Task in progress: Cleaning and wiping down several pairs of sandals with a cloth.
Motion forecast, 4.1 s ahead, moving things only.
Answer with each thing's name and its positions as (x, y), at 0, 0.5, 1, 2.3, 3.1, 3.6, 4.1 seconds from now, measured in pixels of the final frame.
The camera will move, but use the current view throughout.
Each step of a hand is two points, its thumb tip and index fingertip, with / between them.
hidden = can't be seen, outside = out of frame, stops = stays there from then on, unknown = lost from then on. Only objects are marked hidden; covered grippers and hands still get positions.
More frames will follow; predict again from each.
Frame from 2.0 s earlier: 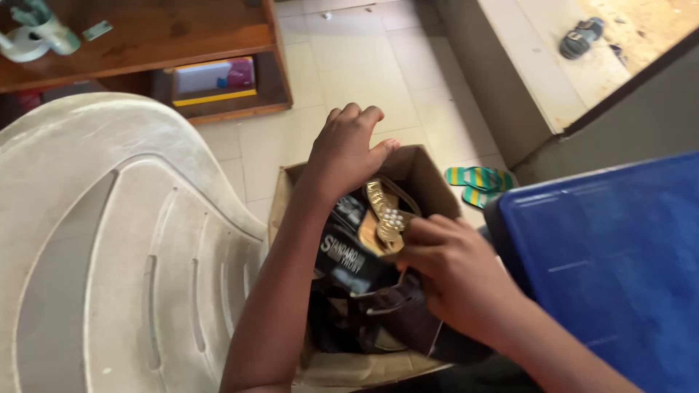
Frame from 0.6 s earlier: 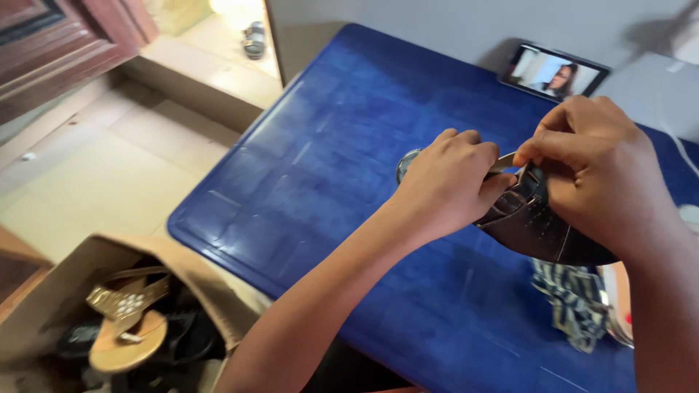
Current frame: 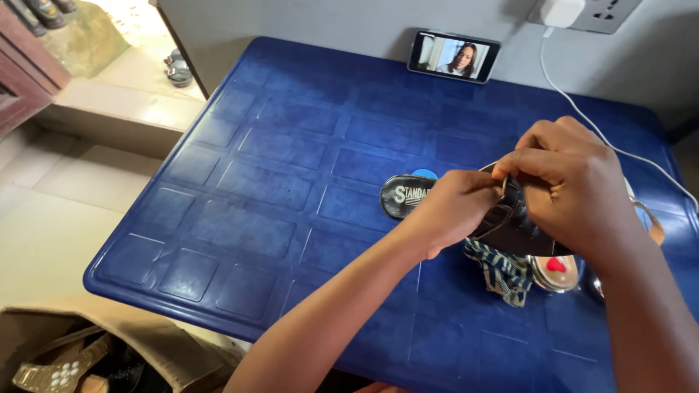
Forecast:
black buckled sandal: (497, 218) (476, 220) (464, 193) (469, 204) (502, 218) (507, 214) (512, 210)
blue and white patterned cloth: (500, 269) (500, 269) (500, 269) (521, 246) (536, 209) (563, 225) (579, 231)
left hand: (498, 192)/(510, 199) (491, 210)/(513, 180) (497, 204)/(510, 175) (451, 156)/(474, 158) (503, 178)/(537, 179) (487, 169)/(544, 172) (539, 230)/(560, 178)
right hand: (534, 178)/(502, 172) (498, 193)/(487, 178) (539, 178)/(533, 166) (532, 255)/(526, 220) (532, 221)/(528, 198) (553, 228)/(554, 205) (562, 232)/(568, 214)

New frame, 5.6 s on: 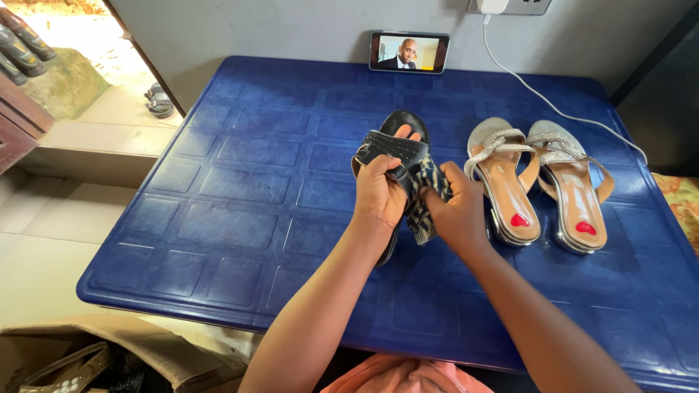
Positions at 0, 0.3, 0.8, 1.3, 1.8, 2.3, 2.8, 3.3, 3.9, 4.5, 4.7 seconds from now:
black buckled sandal: (393, 172) (402, 174) (410, 172) (410, 176) (432, 186) (441, 187) (448, 184) (455, 183) (458, 182) (471, 182) (473, 182)
blue and white patterned cloth: (427, 196) (449, 181) (451, 187) (450, 196) (500, 177) (509, 173) (501, 187) (509, 183) (510, 189) (546, 174) (567, 172)
left hand: (396, 163)/(395, 132) (408, 168)/(421, 134) (414, 166)/(422, 132) (459, 159)/(471, 154) (484, 162)/(497, 169) (462, 146)/(501, 157) (470, 149)/(506, 161) (486, 154)/(513, 162) (493, 157)/(511, 163) (545, 187)/(540, 186) (537, 220)/(545, 190)
right hand: (423, 188)/(430, 182) (444, 176)/(447, 164) (444, 182)/(455, 180) (451, 191)/(462, 189) (492, 179)/(508, 169) (509, 176)/(520, 166) (493, 196)/(496, 179) (510, 207)/(501, 190) (515, 204)/(506, 190) (538, 178)/(551, 167) (568, 187)/(576, 156)

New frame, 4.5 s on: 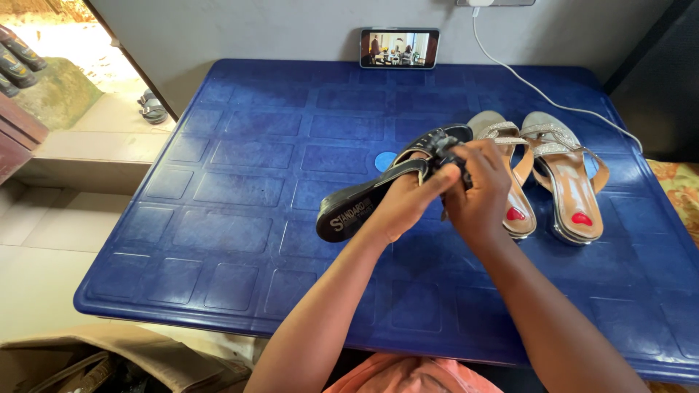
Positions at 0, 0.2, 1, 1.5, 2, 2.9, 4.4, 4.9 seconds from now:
black buckled sandal: (391, 181) (396, 181) (407, 180) (410, 180) (411, 179) (410, 180) (403, 179) (401, 178)
blue and white patterned cloth: (450, 158) (467, 152) (474, 155) (477, 156) (482, 154) (471, 159) (442, 162) (443, 166)
left hand: (450, 170)/(452, 170) (457, 200)/(458, 172) (464, 208)/(461, 186) (478, 210)/(473, 179) (482, 204)/(485, 169) (473, 199)/(481, 182) (458, 191)/(458, 173) (460, 189)/(457, 164)
right hand: (445, 164)/(451, 151) (473, 165)/(469, 137) (483, 168)/(472, 142) (488, 169)/(475, 144) (490, 173)/(472, 150) (484, 179)/(465, 156) (446, 203)/(427, 190) (446, 200)/(428, 182)

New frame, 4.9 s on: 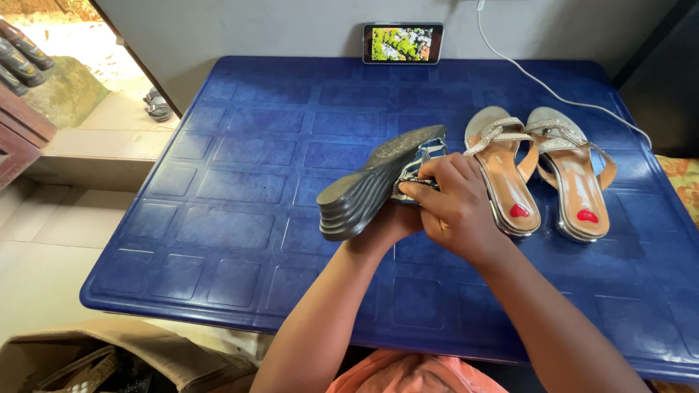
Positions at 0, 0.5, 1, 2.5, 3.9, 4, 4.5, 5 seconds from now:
black buckled sandal: (379, 182) (380, 181) (373, 177) (399, 173) stops
blue and white patterned cloth: (417, 168) (419, 165) (422, 164) (447, 166) (426, 170) (429, 166) (423, 168) (422, 170)
left hand: (438, 188)/(433, 164) (433, 184)/(428, 169) (434, 177)/(434, 167) (392, 135)/(448, 130) (379, 136)/(449, 134) (377, 134)/(447, 132) (369, 132)/(443, 125) (372, 132)/(443, 125)
right hand: (423, 201)/(404, 185) (420, 197)/(400, 182) (435, 190)/(413, 180) (455, 167)/(448, 153) (436, 190)/(426, 183) (441, 187)/(428, 178) (438, 187)/(427, 180) (435, 185)/(426, 180)

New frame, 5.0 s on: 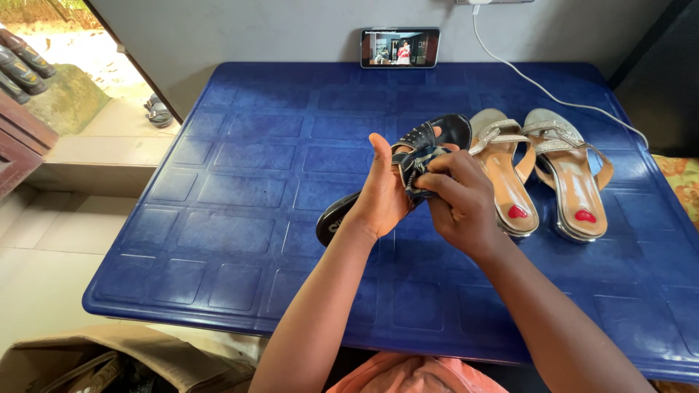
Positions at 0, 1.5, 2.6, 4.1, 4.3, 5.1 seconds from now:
blue and white patterned cloth: (417, 172) (426, 181) (429, 181) (426, 195) stops
left hand: (368, 136)/(437, 128) (390, 144)/(439, 138) (379, 140)/(418, 121) (336, 133)/(400, 111) (371, 140)/(429, 120) (345, 132)/(413, 119)
right hand: (431, 187)/(421, 182) (436, 186)/(426, 172) (433, 183)/(429, 169) (426, 185)/(421, 171) (434, 181)/(428, 165) (427, 193)/(420, 173)

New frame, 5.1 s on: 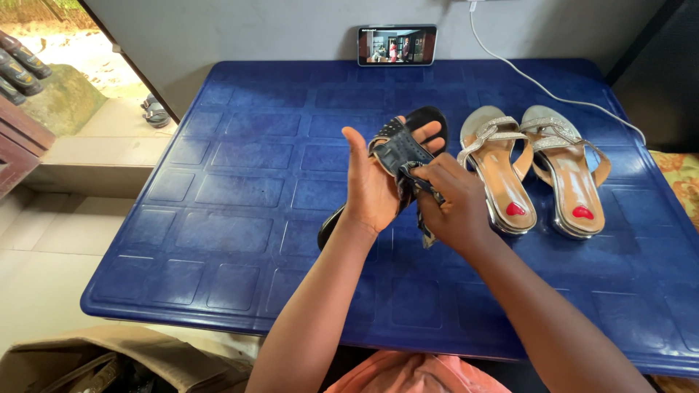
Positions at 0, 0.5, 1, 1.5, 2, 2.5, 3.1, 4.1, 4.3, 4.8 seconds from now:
black buckled sandal: (393, 166) (384, 162) (383, 161) (382, 161) (378, 161) (379, 162) (382, 164) (388, 167) (388, 166) (394, 168)
blue and white patterned cloth: (422, 192) (411, 210) (397, 209) (398, 212) (400, 218) (405, 220) (417, 206) (432, 189) (428, 186) (433, 179)
left hand: (339, 130)/(408, 116) (306, 136)/(378, 108) (301, 133)/(374, 108) (301, 135)/(375, 106) (295, 136)/(368, 109) (295, 137)/(368, 110) (300, 136)/(374, 113) (313, 134)/(385, 114) (312, 132)/(384, 111) (327, 130)/(401, 112)
right hand: (423, 190)/(414, 170) (410, 199)/(409, 186) (401, 213)/(393, 200) (402, 214)/(397, 205) (405, 214)/(398, 208) (409, 204)/(407, 191) (418, 186)/(421, 177) (434, 172)/(432, 160) (427, 181)/(422, 161) (437, 176)/(431, 155)

